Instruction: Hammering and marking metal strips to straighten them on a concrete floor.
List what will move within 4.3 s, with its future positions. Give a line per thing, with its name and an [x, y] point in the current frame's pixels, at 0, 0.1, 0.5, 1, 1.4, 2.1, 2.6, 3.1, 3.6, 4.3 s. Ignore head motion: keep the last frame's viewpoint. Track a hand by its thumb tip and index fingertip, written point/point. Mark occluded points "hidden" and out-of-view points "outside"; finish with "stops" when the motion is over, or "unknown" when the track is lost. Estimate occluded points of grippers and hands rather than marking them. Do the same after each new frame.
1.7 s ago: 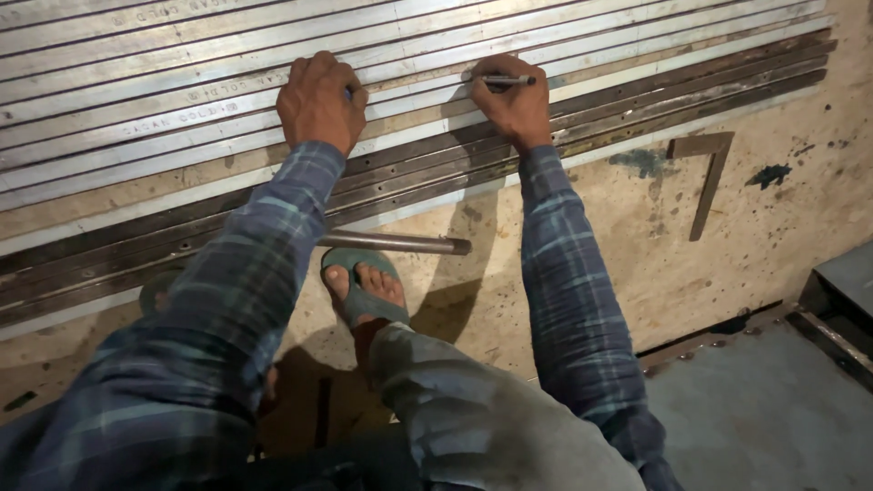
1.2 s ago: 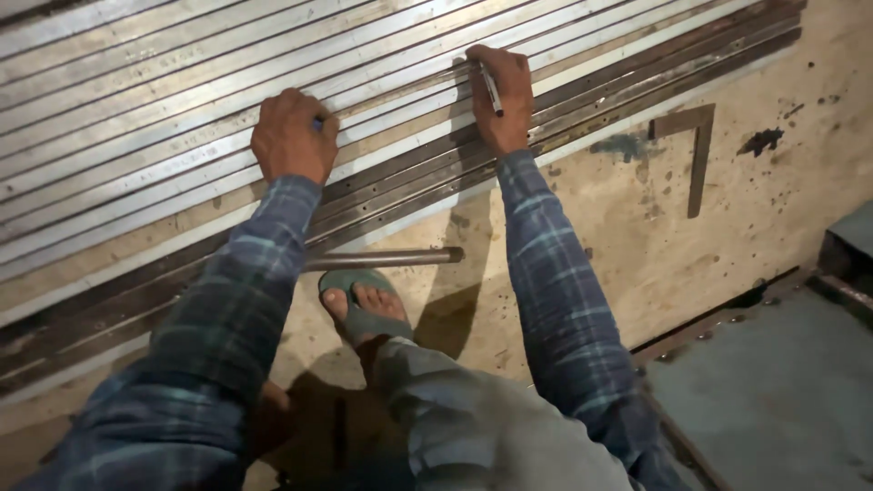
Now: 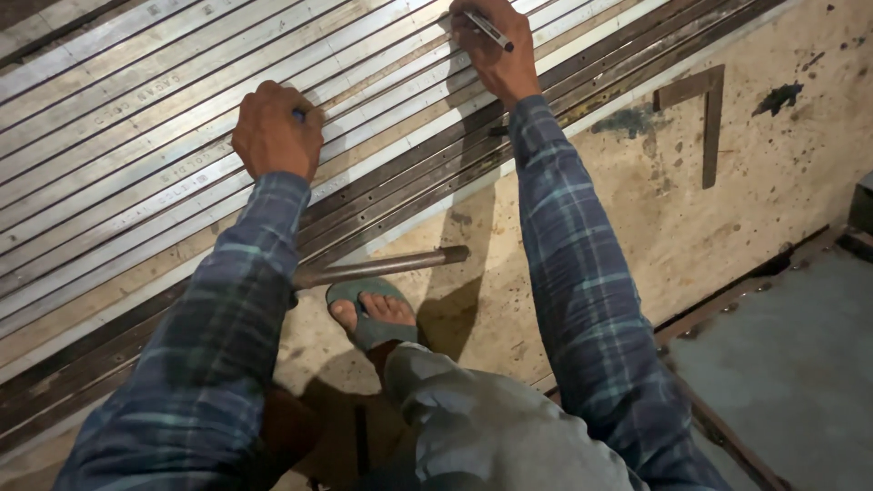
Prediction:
silver marker pen: [487, 29] [485, 29] [488, 27] [482, 28] [490, 49] [442, 64] [438, 61] [431, 58] [434, 58] [469, 46]
left hand: [321, 113]/[310, 119] [320, 114]/[310, 120] [320, 114]/[308, 118] [313, 113]/[306, 115] [308, 117]/[301, 117] [305, 122]/[299, 122] [306, 122]/[299, 122] [302, 125]/[296, 125] [304, 123]/[297, 124] [319, 112]/[310, 115]
right hand: [460, 29]/[455, 12] [457, 29]/[454, 11] [455, 30]/[455, 9] [452, 30]/[451, 8] [449, 28]/[448, 11] [412, 66]/[415, 60] [411, 68]/[413, 64] [405, 68]/[407, 63] [407, 67]/[407, 62] [452, 37]/[440, 17]

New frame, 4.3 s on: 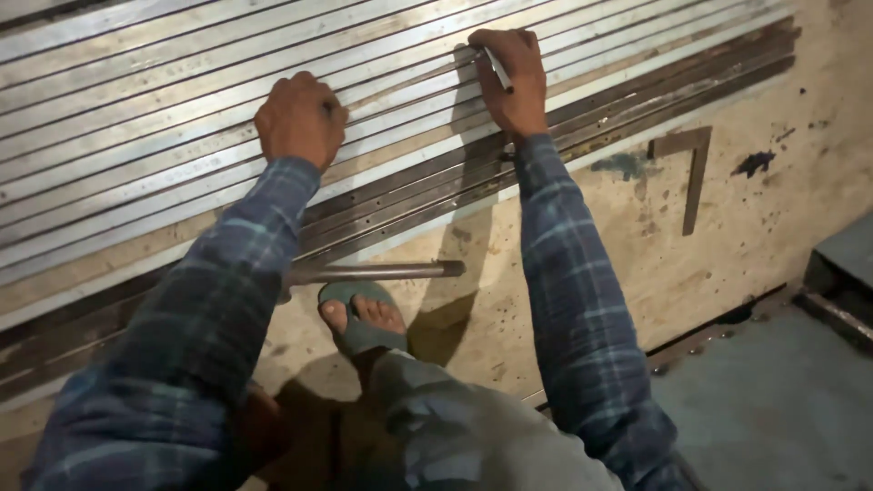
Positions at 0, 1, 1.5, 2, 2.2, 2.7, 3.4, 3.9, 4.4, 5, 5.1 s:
silver marker pen: [498, 70] [519, 57] [522, 60] [518, 58] [514, 70] [472, 72] [467, 75] [464, 75] stops
small blue tape measure: [327, 110] [334, 98] [334, 96] [328, 89] hidden hidden hidden hidden hidden hidden hidden
right hand: [483, 59]/[476, 39] [497, 53]/[501, 29] [502, 50]/[507, 28] [495, 54]/[500, 32] [488, 44]/[487, 28] [443, 75]/[444, 71] [438, 76]/[438, 71] [438, 80]/[436, 73] stops

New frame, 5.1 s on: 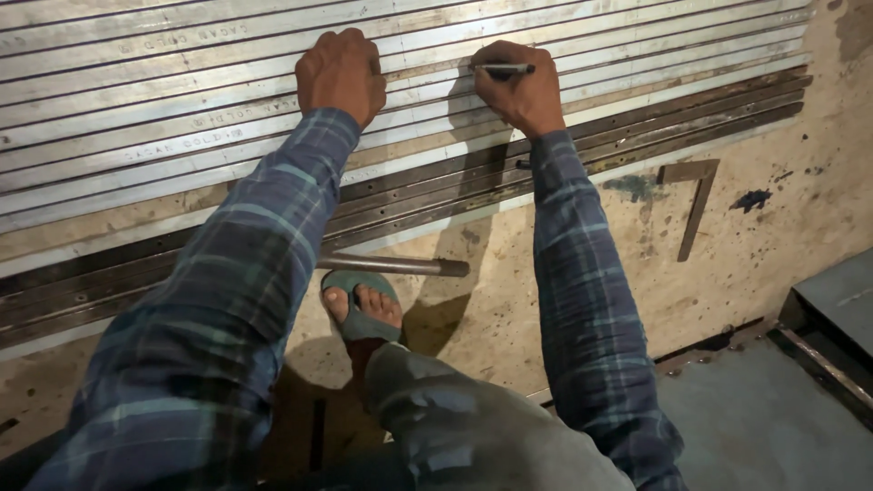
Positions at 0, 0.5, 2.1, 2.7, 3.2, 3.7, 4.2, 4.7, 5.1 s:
silver marker pen: [502, 67] [554, 136] outside [722, 315] [671, 207] [656, 143] [653, 134] [648, 135] [675, 143]
small blue tape measure: hidden [373, 73] [569, 239] [564, 234] stops
left hand: [377, 82]/[373, 78] [389, 79]/[382, 64] [625, 321]/[627, 301] [595, 79]/[623, 74] [570, 38]/[572, 32] [548, 132]/[544, 106] [549, 125]/[545, 114] [552, 122]/[543, 121] [546, 135]/[545, 116]
right hand: [478, 69]/[476, 63] [518, 108]/[518, 95] [736, 438]/[726, 389] unknown

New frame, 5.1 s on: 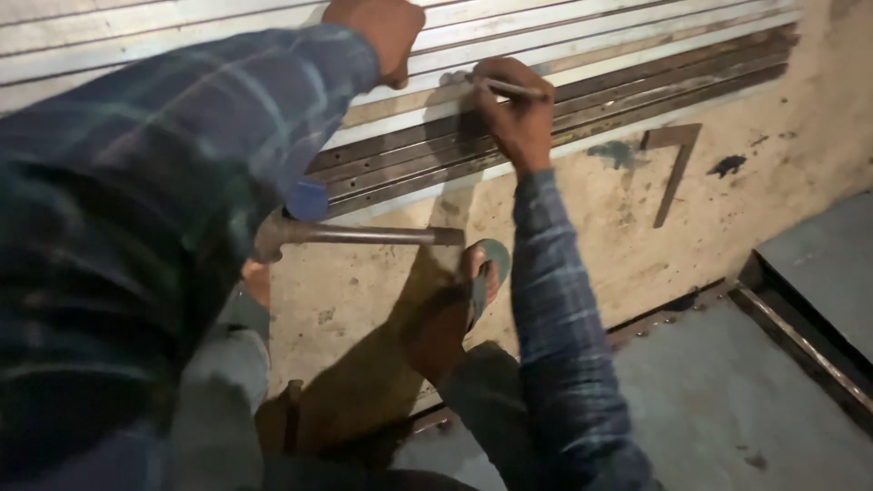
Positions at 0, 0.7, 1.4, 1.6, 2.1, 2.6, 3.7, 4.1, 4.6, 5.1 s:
silver marker pen: [510, 87] [673, 221] [700, 248] [704, 239] [687, 229] [661, 219] [506, 200] stops
metal hammer: [352, 235] [352, 235] [352, 235] [352, 235] [352, 235] [352, 235] [397, 209] [373, 232] [363, 230] [361, 231]
left hand: [397, 76]/[395, 53] [663, 43]/[615, 62] outside outside outside [570, 29]/[587, 36] unknown
right hand: [474, 84]/[474, 78] [621, 166]/[613, 143] [613, 179]/[620, 155] [616, 168]/[623, 146] [607, 163]/[608, 146] [586, 150]/[595, 135] [466, 181]/[479, 173] [395, 245]/[397, 217] [381, 239]/[387, 209] [305, 272]/[298, 242]

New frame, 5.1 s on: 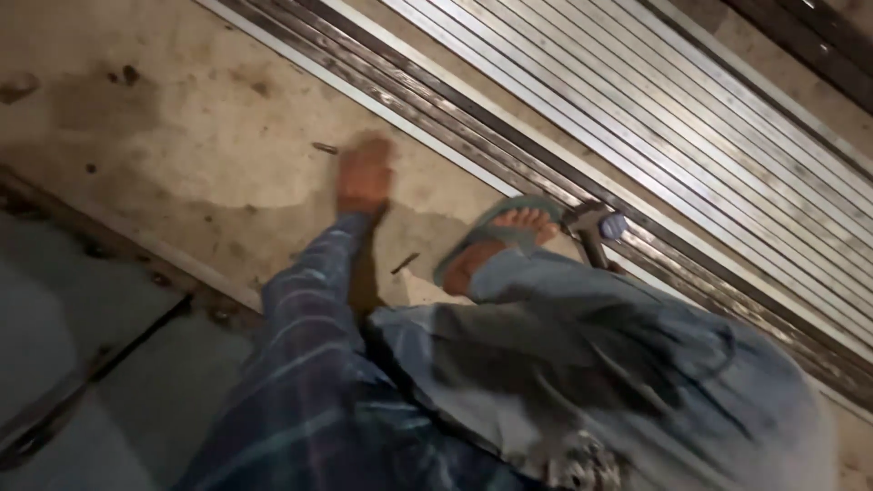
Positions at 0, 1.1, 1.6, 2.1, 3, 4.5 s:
metal hammer: [592, 243] [566, 223] [581, 190] [626, 200] [627, 195] [679, 201]
small metal punch: [325, 147] outside outside outside outside outside
left hand: [389, 182]/[380, 143] [752, 79]/[756, 76] [730, 137]/[733, 135] [728, 142]/[740, 138] [728, 139]/[742, 132] [699, 138]/[724, 137]
right hand: [523, 248]/[536, 227] [594, 232]/[608, 227] [624, 196]/[627, 200] [647, 187]/[634, 193] [649, 180]/[639, 191] [707, 193]/[696, 201]

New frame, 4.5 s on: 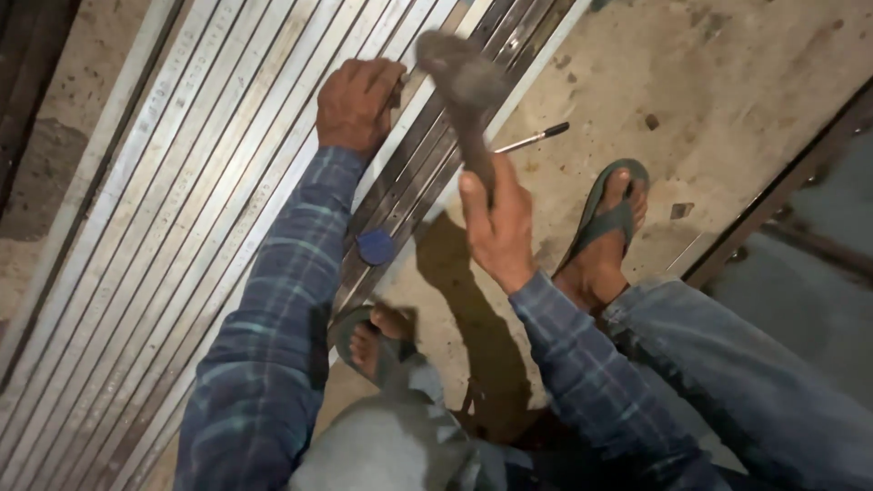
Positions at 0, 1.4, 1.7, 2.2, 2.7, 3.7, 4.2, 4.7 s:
metal hammer: [472, 136] [465, 196] [464, 197] [464, 196] [489, 139] [440, 188] stops
small metal punch: [397, 76] [370, 64] [370, 68] [370, 71] [376, 72] [340, 51] [358, 46] [358, 48]
left hand: [394, 90]/[400, 67] [378, 71]/[372, 59] [374, 74]/[371, 59] [373, 78]/[373, 61] [364, 87]/[376, 68] [347, 56]/[344, 42] [364, 53]/[360, 39] [360, 56]/[358, 39]
right hand: [466, 178]/[474, 166] [473, 197]/[458, 220] [472, 197]/[458, 222] [469, 198]/[457, 218] [461, 168]/[466, 150] [445, 190]/[440, 214] [450, 187]/[441, 210] [448, 185]/[437, 207]

